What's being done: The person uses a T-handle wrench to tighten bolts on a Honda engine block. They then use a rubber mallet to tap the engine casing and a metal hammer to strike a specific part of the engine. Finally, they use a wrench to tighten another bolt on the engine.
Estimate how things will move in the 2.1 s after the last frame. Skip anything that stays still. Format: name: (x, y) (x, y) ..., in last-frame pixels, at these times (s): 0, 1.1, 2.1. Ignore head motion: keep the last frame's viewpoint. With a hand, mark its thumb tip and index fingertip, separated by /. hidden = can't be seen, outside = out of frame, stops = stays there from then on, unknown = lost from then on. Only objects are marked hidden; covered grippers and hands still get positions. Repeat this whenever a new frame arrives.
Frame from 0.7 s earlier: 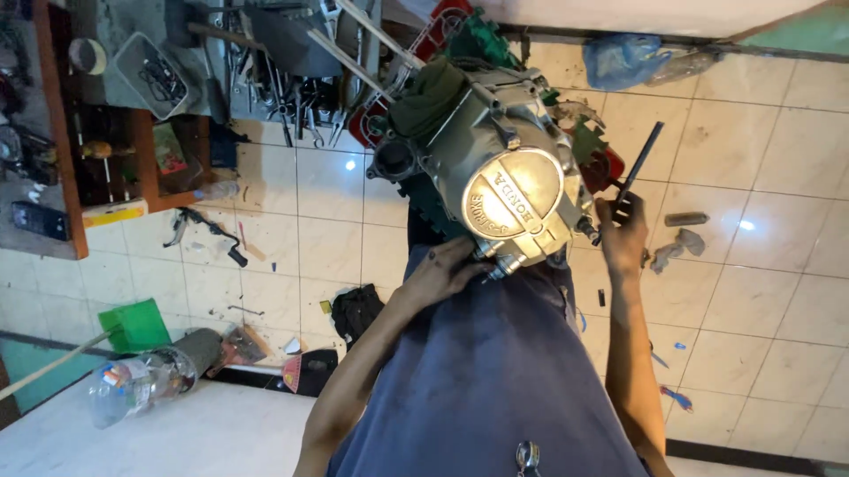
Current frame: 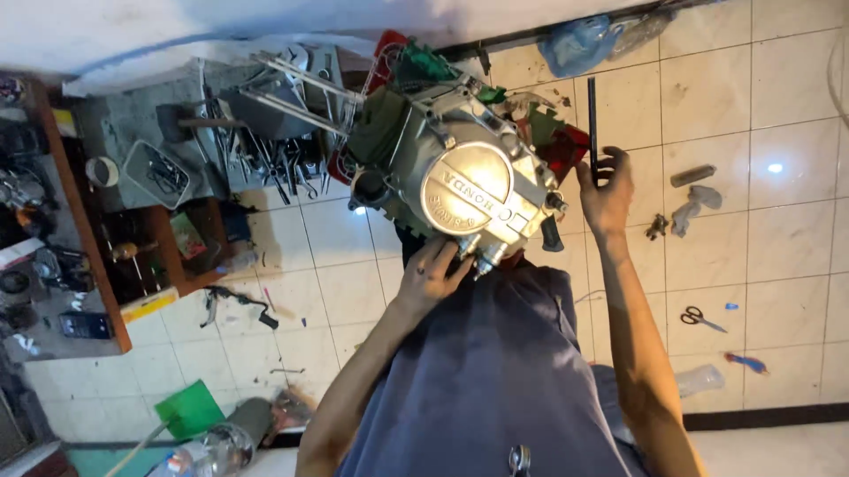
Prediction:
black T-handle wrench: (593, 139) (549, 120) hidden
rubber mallet with wooden handle: (190, 122) (190, 122) (166, 112)
left hand: (469, 264)/(458, 248) (245, 219)/(247, 211) (203, 123)/(206, 122)
right hand: (581, 168)/(598, 159) (447, 254)/(452, 243) (320, 284)/(341, 277)

